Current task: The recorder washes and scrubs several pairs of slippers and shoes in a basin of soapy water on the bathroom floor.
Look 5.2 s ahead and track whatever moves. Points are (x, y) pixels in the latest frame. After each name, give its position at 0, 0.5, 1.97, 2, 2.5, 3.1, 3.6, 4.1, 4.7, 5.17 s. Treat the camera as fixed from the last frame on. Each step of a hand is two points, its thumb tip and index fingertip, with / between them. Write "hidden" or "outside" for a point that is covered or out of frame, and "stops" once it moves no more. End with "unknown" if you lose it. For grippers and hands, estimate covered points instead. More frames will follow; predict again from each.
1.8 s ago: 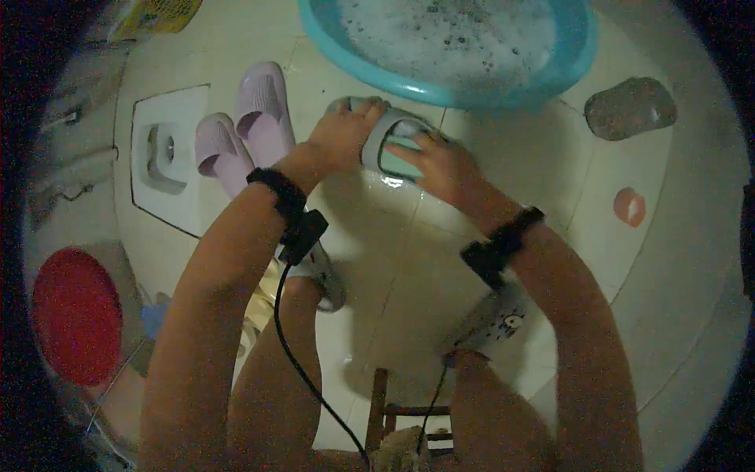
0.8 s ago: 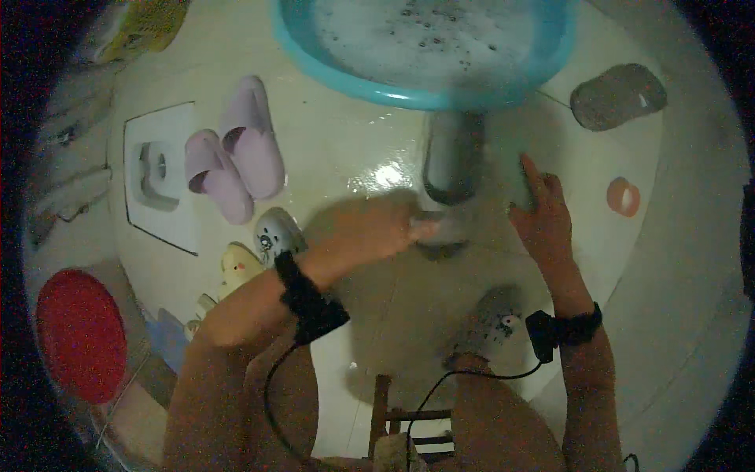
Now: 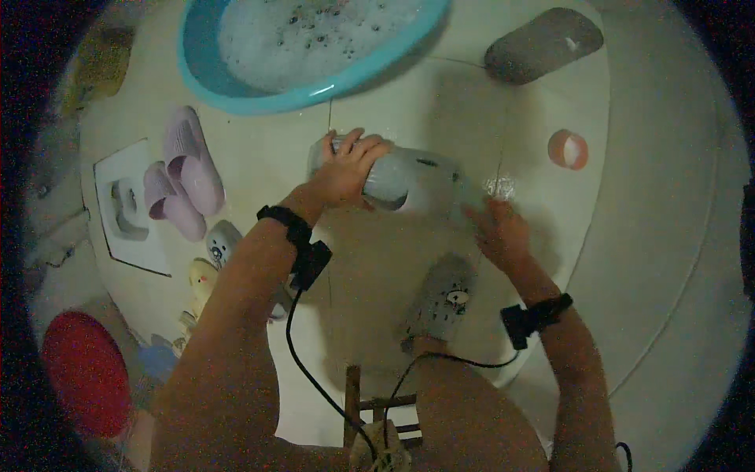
gray slide slipper: (399, 177) (393, 180) (380, 163) (382, 163) (386, 154) (458, 151) (460, 162) (465, 155) (461, 161) (467, 168)
mint green scrub brush: (468, 204) (460, 213) (467, 190) (473, 192) (502, 167) (463, 170) (464, 172) (470, 164) (479, 155) (470, 157)
left hand: (367, 206)/(389, 143) (356, 202)/(381, 143) (354, 195)/(358, 130) (353, 195)/(358, 130) (352, 193)/(353, 125) (440, 209)/(430, 178) (440, 224)/(434, 185) (443, 217)/(438, 179) (436, 217)/(432, 178) (433, 223)/(429, 183)
right hand: (480, 233)/(469, 203) (461, 233)/(471, 192) (497, 194)/(497, 182) (501, 197)/(500, 186) (500, 194)/(517, 171) (465, 222)/(485, 172) (461, 189)/(479, 144) (476, 164)/(486, 138) (471, 194)/(475, 156) (477, 180)/(482, 153)

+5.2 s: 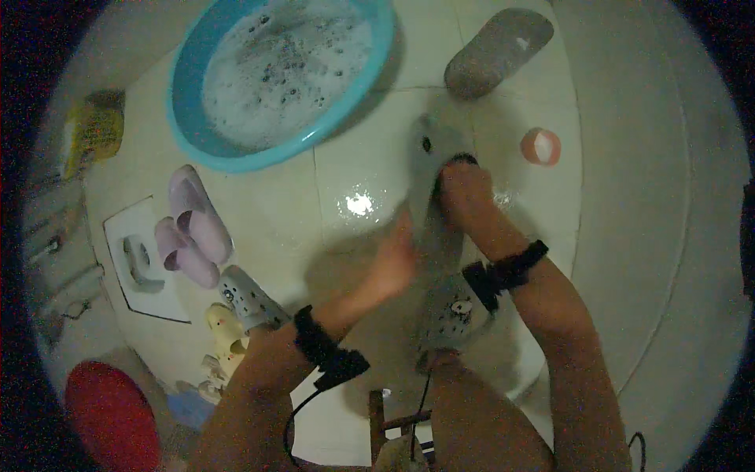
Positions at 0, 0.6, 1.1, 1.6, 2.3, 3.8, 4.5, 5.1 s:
gray slide slipper: (434, 189) (412, 190) (419, 186) (371, 160) (397, 189) (375, 200) (364, 208) (360, 198)
mint green scrub brush: (433, 178) (424, 183) (419, 217) (413, 255) (473, 195) (338, 236) (348, 213) (321, 242)
left hand: (410, 246)/(400, 209) (393, 247)/(388, 209) (397, 247)/(388, 209) (346, 207)/(332, 179) (357, 247)/(356, 232) (324, 250)/(313, 225) (313, 256)/(308, 239) (308, 251)/(300, 234)
right hand: (445, 199)/(446, 172) (426, 205)/(429, 191) (433, 198)/(439, 175) (461, 281)/(445, 236) (475, 217)/(488, 177) (369, 241)/(348, 199) (374, 229)/(357, 187) (357, 248)/(335, 201)

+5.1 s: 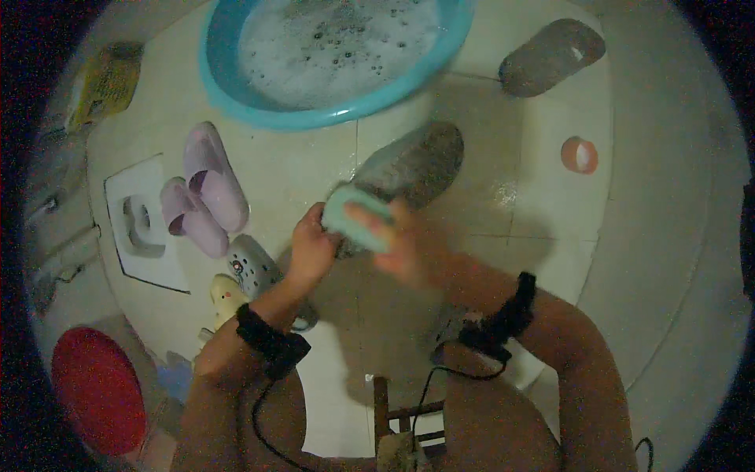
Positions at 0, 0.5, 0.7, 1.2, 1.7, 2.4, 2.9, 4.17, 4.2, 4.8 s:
gray slide slipper: (401, 177) (380, 176) (394, 164) (408, 139) (405, 140) (418, 148) (418, 157) (411, 173) (413, 172) (428, 175)
mint green scrub brush: (359, 218) (434, 153) (383, 189) (369, 202) (379, 186) (374, 160) (344, 201) (392, 175) (377, 198) (382, 181)
left hand: (340, 226)/(332, 207) (326, 186)/(350, 184) (333, 191)/(361, 189) (328, 168)/(353, 163) (336, 170)/(367, 171) (345, 169)/(373, 164) (353, 195)/(380, 198) (332, 171)/(363, 165) (329, 169)/(363, 161) (377, 216)/(383, 185)
right hand: (395, 228)/(380, 176) (439, 192)/(435, 145) (412, 218)/(399, 169) (391, 241)/(364, 189) (403, 219)/(392, 164) (382, 212)/(375, 156) (354, 241)/(338, 182) (376, 222)/(367, 173) (378, 227)/(371, 178) (396, 205)/(399, 155)

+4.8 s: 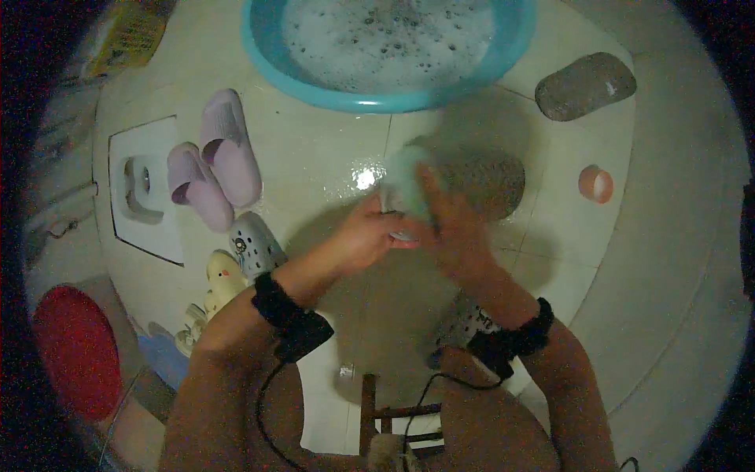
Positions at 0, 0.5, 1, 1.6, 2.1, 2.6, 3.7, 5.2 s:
gray slide slipper: (458, 185) (419, 178) (407, 180) (413, 169) (415, 161) (427, 160) (428, 161) (509, 125)
mint green scrub brush: (413, 183) (509, 160) (453, 184) (458, 150) (464, 148) (466, 112) (475, 103) (496, 137)
left hand: (401, 217)/(411, 187) (374, 189)/(380, 176) (414, 216)/(411, 159) (433, 214)/(428, 167) (439, 213)/(428, 162) (446, 211)/(441, 162) (446, 211)/(438, 160) (502, 145)/(507, 124)
right hand: (422, 209)/(434, 161) (488, 178)/(503, 144) (444, 217)/(458, 177) (447, 177)/(474, 146) (452, 158)/(482, 127) (454, 130)/(482, 99) (465, 113)/(484, 84) (528, 145)/(532, 85)

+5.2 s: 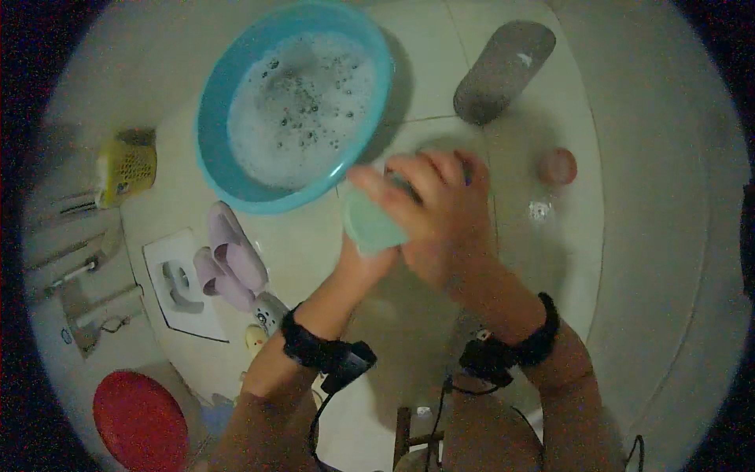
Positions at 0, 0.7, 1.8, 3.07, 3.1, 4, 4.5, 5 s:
gray slide slipper: (407, 189) (421, 206) (434, 195) (433, 189) (438, 191) (276, 107) (281, 124) (298, 113)
mint green scrub brush: (377, 217) (439, 155) (476, 204) (394, 241) (405, 232) (471, 201) (472, 200) (468, 207)
left hand: (404, 211)/(406, 188) (408, 220)/(410, 187) (393, 204)/(418, 198) (388, 251)/(390, 239) (392, 254)/(393, 241) (252, 113)/(257, 105) (309, 177)/(304, 166) (311, 176)/(308, 168)
right hand: (426, 204)/(392, 153) (442, 178)/(427, 131) (474, 218)/(470, 196) (457, 197)/(448, 172) (462, 193)/(454, 169) (462, 217)/(482, 182) (470, 214)/(486, 180) (464, 223)/(477, 186)

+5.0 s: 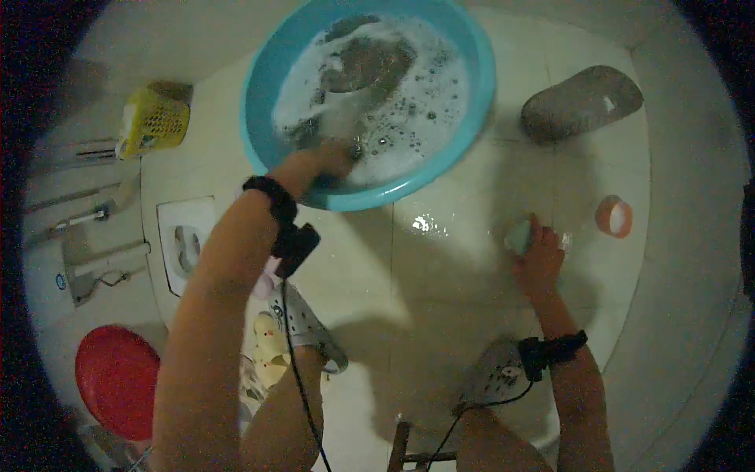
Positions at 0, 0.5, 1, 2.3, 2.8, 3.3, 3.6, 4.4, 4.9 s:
gray slide slipper: (354, 100) (400, 99) (376, 93) (287, 251) stops
gray slide slipper: (582, 104) (582, 104) (582, 104) (479, 246) (466, 244) (461, 257) (465, 259) (460, 268) (462, 264)
mint green scrub brush: (520, 237) (525, 236) (551, 127) (462, 307) (492, 220) (479, 234) (447, 260) (532, 193) (430, 303)
left hand: (358, 171)/(353, 161) (381, 131)/(363, 97) (369, 122)/(365, 111) (381, 264)/(396, 258) (428, 307)/(440, 280) (418, 296)/(434, 273) (419, 302)/(431, 268) (412, 312)/(420, 271) (407, 278)/(423, 264)
right hand: (513, 253)/(534, 218) (527, 242)/(547, 214) (561, 115)/(558, 114) (467, 310)/(452, 290) (483, 263)/(496, 204) (475, 281)/(474, 224) (513, 243)/(522, 191) (524, 221)/(538, 177) (471, 299)/(454, 253)

